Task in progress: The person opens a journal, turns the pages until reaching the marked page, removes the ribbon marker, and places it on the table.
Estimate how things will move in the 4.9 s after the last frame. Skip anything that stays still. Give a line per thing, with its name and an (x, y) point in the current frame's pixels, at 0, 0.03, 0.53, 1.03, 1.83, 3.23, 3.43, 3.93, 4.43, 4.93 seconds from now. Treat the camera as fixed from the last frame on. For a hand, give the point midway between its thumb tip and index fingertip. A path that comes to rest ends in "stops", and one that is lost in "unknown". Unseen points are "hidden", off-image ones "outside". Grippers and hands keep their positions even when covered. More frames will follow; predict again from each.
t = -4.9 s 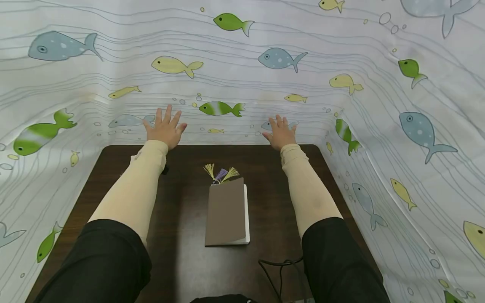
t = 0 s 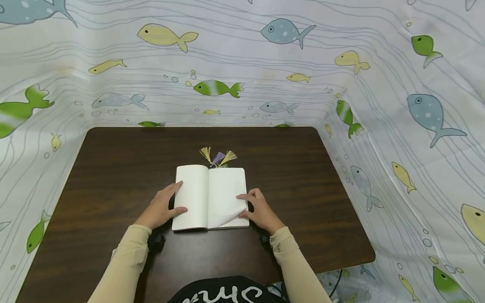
right hand: (234, 208) (234, 208) (233, 199) (233, 200) (239, 193) (194, 217) (204, 214) (232, 209) stops

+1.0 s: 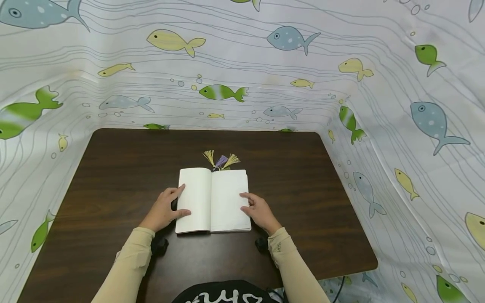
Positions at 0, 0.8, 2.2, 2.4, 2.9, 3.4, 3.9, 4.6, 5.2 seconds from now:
right hand: (236, 203) (242, 196) (197, 219) (207, 216) (234, 212) (235, 212) (234, 210) (235, 205) (233, 204)

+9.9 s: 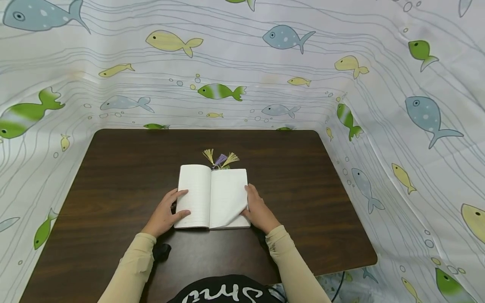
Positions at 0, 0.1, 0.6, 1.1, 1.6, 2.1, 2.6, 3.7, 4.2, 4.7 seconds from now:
right hand: (238, 199) (239, 197) (230, 203) (228, 203) (225, 201) (208, 203) (200, 211) (221, 210) (236, 209) unknown

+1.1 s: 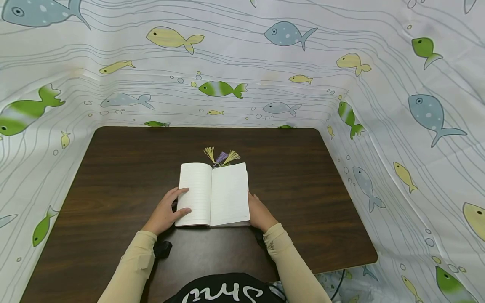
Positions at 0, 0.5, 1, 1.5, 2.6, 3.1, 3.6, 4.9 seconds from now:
left hand: (184, 201) (184, 200) (184, 200) (176, 193) (179, 195) stops
right hand: (229, 201) (226, 199) (209, 201) (201, 210) (221, 208) (237, 207) unknown

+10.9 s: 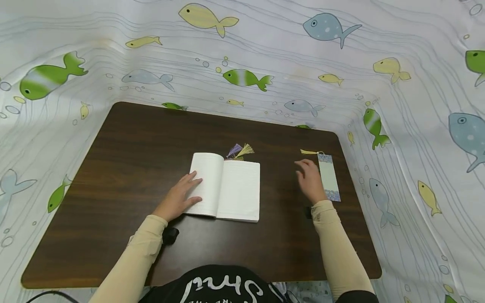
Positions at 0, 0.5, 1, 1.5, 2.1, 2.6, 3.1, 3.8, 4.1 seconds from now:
right hand: (294, 168) (244, 203) (244, 198) (244, 191) (210, 215) (220, 209) (243, 205) (243, 203) (244, 197)

